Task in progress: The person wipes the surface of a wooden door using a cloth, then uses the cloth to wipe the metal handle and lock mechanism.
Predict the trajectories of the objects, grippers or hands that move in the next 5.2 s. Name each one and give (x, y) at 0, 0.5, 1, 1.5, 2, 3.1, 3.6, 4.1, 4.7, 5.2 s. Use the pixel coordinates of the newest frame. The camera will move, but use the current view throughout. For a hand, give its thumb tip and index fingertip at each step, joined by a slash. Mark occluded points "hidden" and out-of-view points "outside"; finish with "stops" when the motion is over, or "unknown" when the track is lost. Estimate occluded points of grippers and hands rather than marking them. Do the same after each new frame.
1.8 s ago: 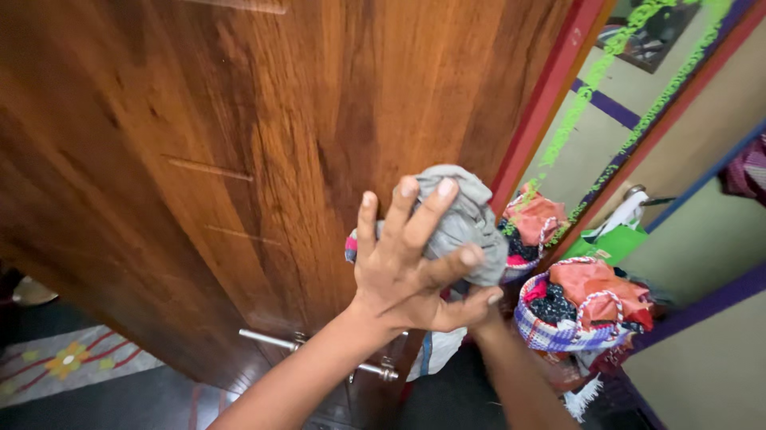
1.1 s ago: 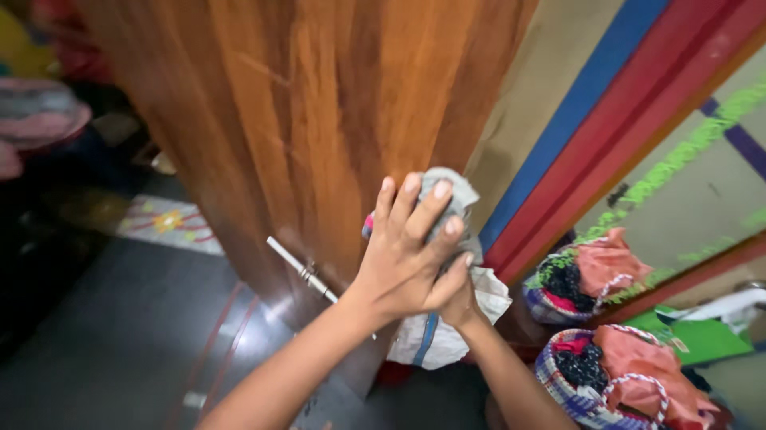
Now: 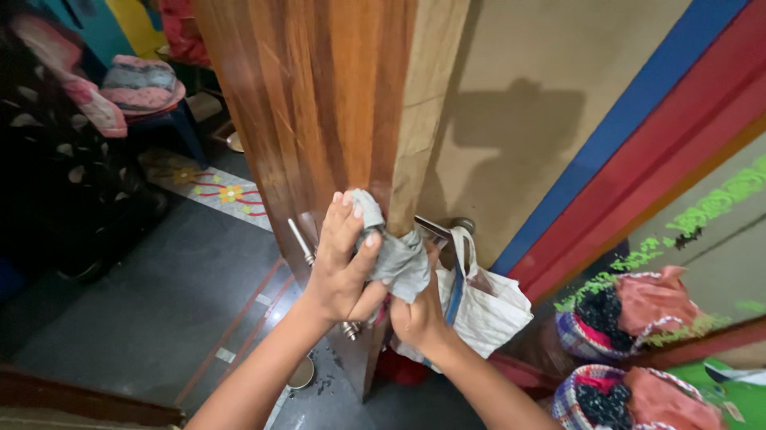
grey cloth with pink trim: (395, 254) (341, 268) outside hidden hidden outside hidden hidden hidden hidden
wooden door: (341, 149) (294, 133) (2, 356) hidden hidden hidden hidden hidden hidden hidden
left hand: (388, 276)/(378, 233) (337, 288)/(275, 208) unknown
right hand: (391, 277)/(385, 239) (335, 291)/(325, 250) (225, 6)/outside unknown

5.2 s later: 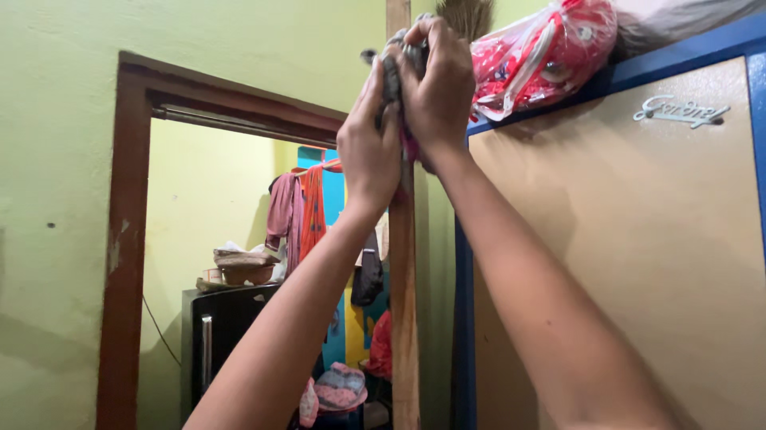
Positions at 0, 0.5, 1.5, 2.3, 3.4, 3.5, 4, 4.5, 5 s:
grey cloth with pink trim: (395, 74) (399, 72) outside (373, 273) (324, 383) (315, 393) outside (272, 386) (288, 403)
wooden door: (403, 245) (403, 245) (403, 245) (366, 401) (378, 412) (371, 421) (334, 402) (329, 393) (350, 370)
left hand: (393, 106)/(377, 55) (395, 121)/(377, 66) (369, 21)/outside (363, 252)/(354, 230) outside/(285, 411) outside/(275, 422) outside outside/(238, 394) outside/(292, 403)
right hand: (397, 48)/(416, 39) (405, 93)/(398, 52) outside (376, 233)/(363, 227) outside/(348, 378) outside/(337, 389) outside (290, 423)/(312, 366) outside/(303, 382)

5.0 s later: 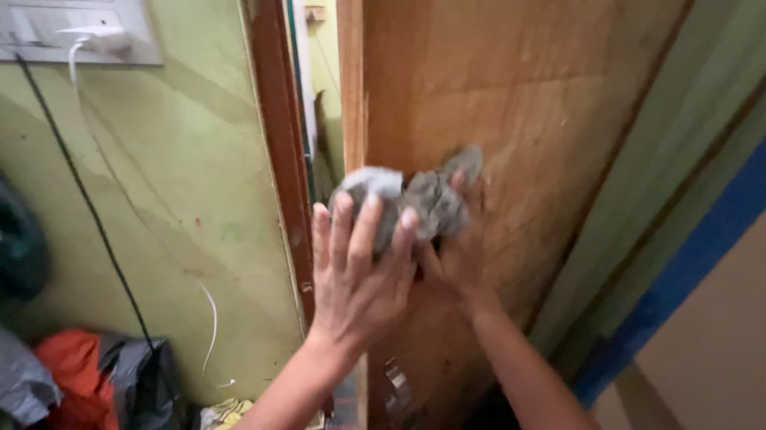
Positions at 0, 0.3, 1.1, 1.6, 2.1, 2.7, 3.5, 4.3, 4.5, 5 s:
grey cloth with pink trim: (413, 203) (416, 230) (412, 230) (421, 230) (433, 185) (434, 176) (457, 144) (434, 170) (485, 153) (473, 165)
wooden door: (503, 191) (520, 191) (522, 200) (528, 222) stops
left hand: (403, 247)/(410, 209) (403, 272)/(408, 232) (395, 265)/(405, 225) (398, 271)/(415, 230) (408, 218)/(428, 178) (407, 216)/(428, 170) (383, 172)/(392, 116) (394, 170)/(409, 123) (395, 170)/(411, 126) (390, 174)/(413, 133)
right hand: (415, 234)/(439, 181) (403, 264)/(417, 215) (395, 256)/(425, 199) (407, 241)/(433, 199) (421, 203)/(458, 158) (411, 218)/(436, 174) (444, 144)/(485, 109) (417, 198)/(418, 164) (456, 165)/(488, 126) (451, 182)/(474, 146)

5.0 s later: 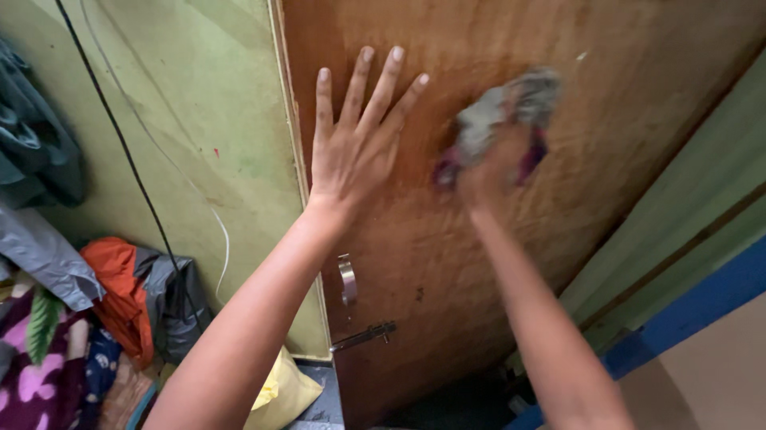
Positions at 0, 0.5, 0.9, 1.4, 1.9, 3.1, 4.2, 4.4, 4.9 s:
grey cloth with pink trim: (497, 122) (473, 65) (452, 27) outside outside outside outside outside outside
wooden door: (479, 197) (479, 197) (494, 118) (452, 106) (375, 96) (473, 16) outside stops
left hand: (392, 120)/(420, 72) (387, 133)/(411, 90) (371, 80)/(394, 16) (367, 69)/(396, 16) (365, 57)/(387, 7) outside outside outside outside
right hand: (469, 140)/(501, 98) (443, 95)/(461, 38) (439, 69)/(446, 2) (423, 31)/outside outside outside outside outside outside

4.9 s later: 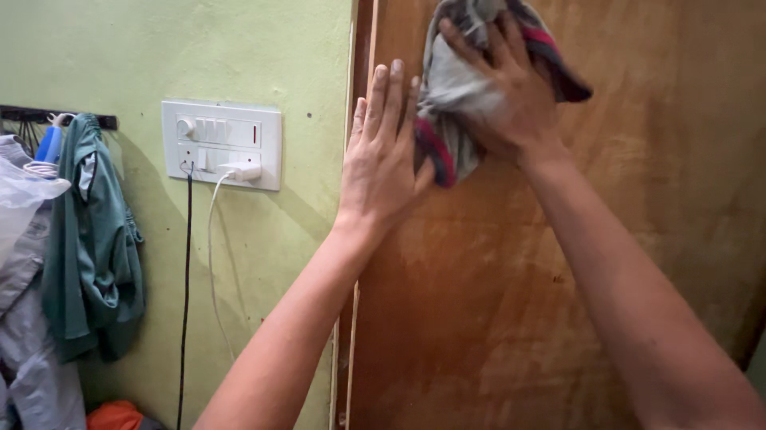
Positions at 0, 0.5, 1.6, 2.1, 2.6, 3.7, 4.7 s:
grey cloth with pink trim: (473, 84) (444, 58) outside outside outside (539, 170) (546, 310)
wooden door: (545, 227) (545, 227) (545, 227) (545, 227) (649, 127) (588, 263) (587, 311)
left hand: (433, 154)/(409, 76) (425, 149)/(407, 80) (433, 153)/(401, 74) (433, 146)/(404, 73) (424, 139)/(404, 75) (514, 242)/(508, 187) (506, 342)/(521, 316)
right hand: (462, 93)/(466, 29) (436, 40)/(450, 19) outside outside outside (507, 191)/(509, 146) (522, 341)/(523, 299)

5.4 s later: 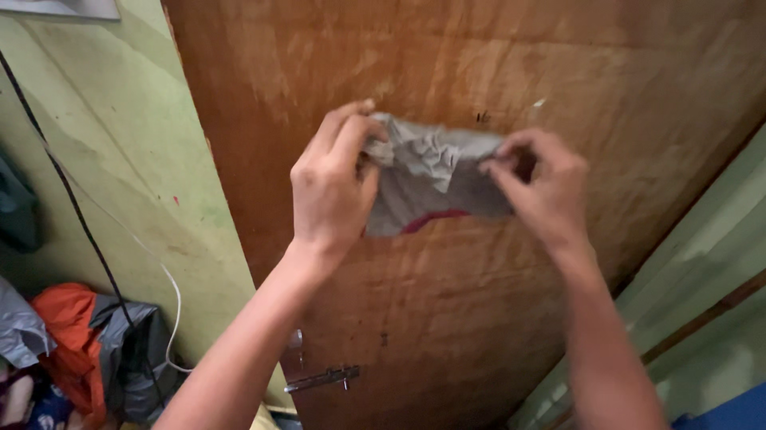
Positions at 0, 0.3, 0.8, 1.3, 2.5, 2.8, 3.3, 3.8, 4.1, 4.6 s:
grey cloth with pink trim: (431, 173) (442, 168) (452, 172) (480, 151) (477, 141) (469, 135) (448, 151) (424, 169) (380, 181) (383, 181)
wooden door: (449, 233) (449, 233) (449, 233) (449, 233) (449, 233) (449, 233) (427, 238) (427, 240) (420, 244) (429, 246)
left hand: (373, 152)/(375, 124) (411, 160)/(426, 128) (424, 188)/(438, 140) (448, 171)/(464, 121) (454, 168)/(476, 124) (428, 153)/(456, 109) (399, 165)/(423, 122) (367, 232)/(355, 168) (319, 212)/(281, 160) (306, 219)/(277, 169)
right hand: (480, 171)/(493, 155) (459, 160)/(480, 130) (464, 168)/(479, 135) (491, 146)/(507, 107) (469, 148)/(503, 112) (457, 128)/(493, 82) (426, 140)/(468, 93) (420, 156)/(453, 112) (372, 160)/(404, 113) (369, 168)/(403, 116)

